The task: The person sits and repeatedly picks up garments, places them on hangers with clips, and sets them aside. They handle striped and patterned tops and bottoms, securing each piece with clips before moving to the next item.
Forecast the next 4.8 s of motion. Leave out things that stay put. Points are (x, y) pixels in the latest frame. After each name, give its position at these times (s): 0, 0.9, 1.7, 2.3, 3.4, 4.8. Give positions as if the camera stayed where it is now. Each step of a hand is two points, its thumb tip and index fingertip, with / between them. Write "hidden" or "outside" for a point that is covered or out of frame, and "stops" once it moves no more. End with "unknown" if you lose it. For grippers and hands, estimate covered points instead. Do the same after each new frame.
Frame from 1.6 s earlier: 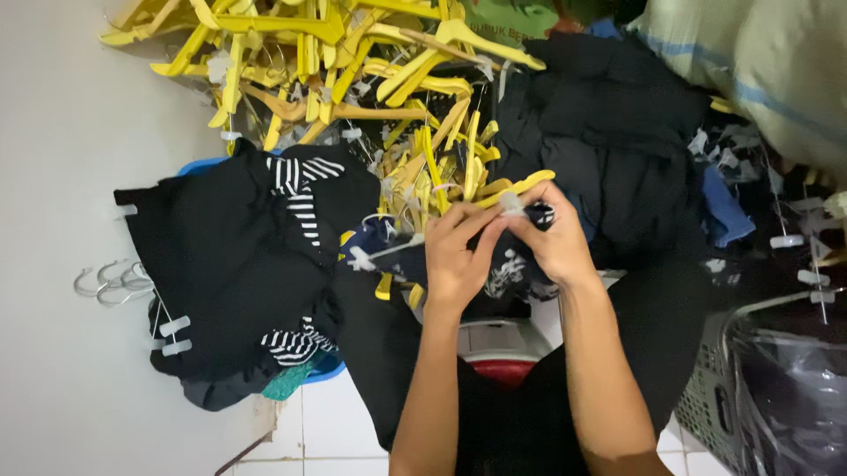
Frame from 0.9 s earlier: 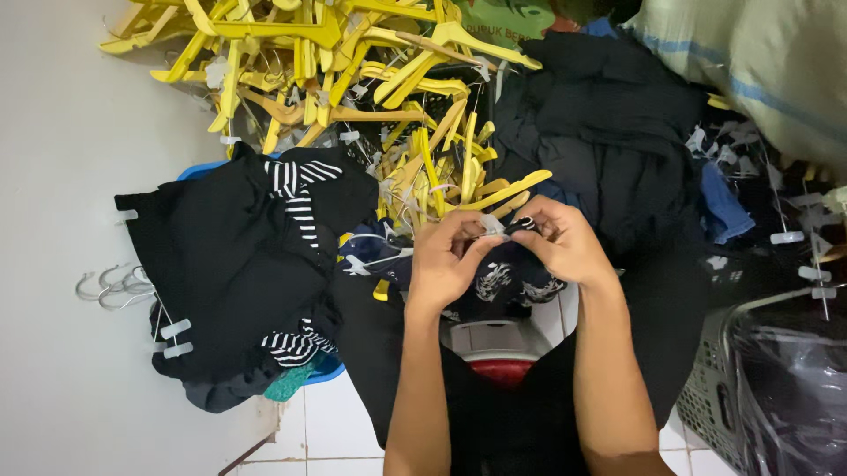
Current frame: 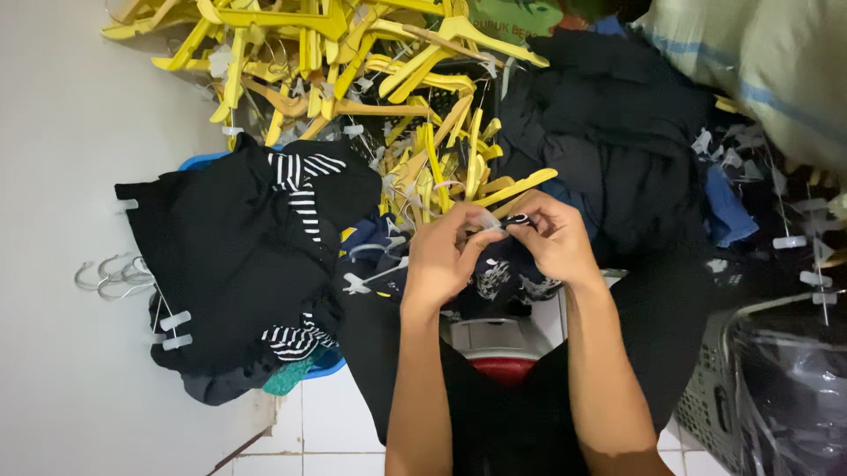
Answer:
navy floral garment: (498, 280) (511, 258) (512, 253) (484, 286) (488, 282) (470, 245)
metal hanger with translucent clips: (413, 259) (481, 200) (511, 192) (548, 220) (556, 226) (469, 183)
left hand: (500, 234)/(486, 219) (451, 227)/(441, 203) (448, 226)/(438, 207) (471, 232)/(458, 197) (461, 232)/(458, 227) (416, 219)/(398, 227)
right hand: (509, 230)/(514, 221) (582, 186)/(568, 185) (585, 180)/(604, 161) (467, 248)/(462, 205) (487, 225)/(488, 208) (501, 247)/(503, 251)

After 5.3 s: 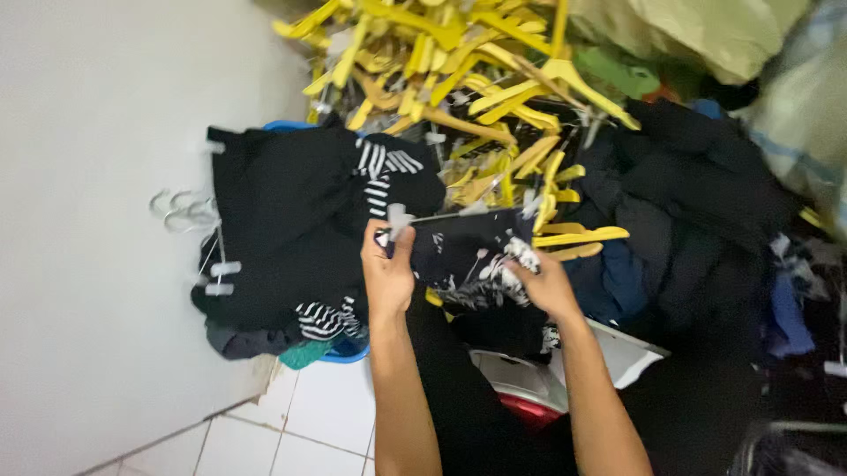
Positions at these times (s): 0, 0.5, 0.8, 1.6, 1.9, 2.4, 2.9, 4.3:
navy floral garment: (474, 264) (368, 247) (286, 257) (259, 228) (270, 227) (319, 226) (319, 226) (316, 238)
metal hanger with translucent clips: (470, 212) (340, 203) (251, 237) (187, 238) stops
left hand: (411, 229)/(402, 237) (261, 281)/(258, 281) (198, 329)/(199, 329) (293, 268)/(257, 269) (377, 251)/(340, 240) (525, 268)/(511, 248) (498, 274)/(494, 262) (435, 272)/(427, 262)
right hand: (509, 266)/(511, 254) (402, 210)/(390, 188) (291, 205)/(259, 180) (331, 257)/(321, 229) (412, 263)/(410, 235) (564, 280)/(570, 254) (515, 250)/(525, 234) (453, 281)/(462, 277)

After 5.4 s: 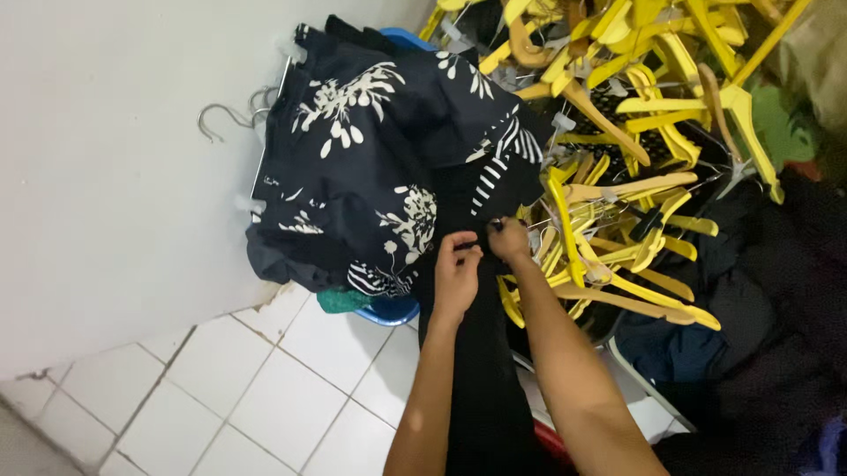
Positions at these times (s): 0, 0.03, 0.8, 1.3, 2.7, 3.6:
metal hanger with white clips: hidden hidden hidden (522, 274) (728, 341) (716, 332)
left hand: (476, 255)/(472, 243) (475, 254)/(471, 241) (520, 267)/(517, 249) (521, 268)/(525, 253) (651, 287)/(658, 264) (708, 353)/(716, 351)
right hand: (488, 228)/(494, 228) (489, 225)/(494, 226) (531, 265)/(544, 240) (528, 289)/(543, 259) (721, 341)/(686, 327) (701, 345)/(697, 339)

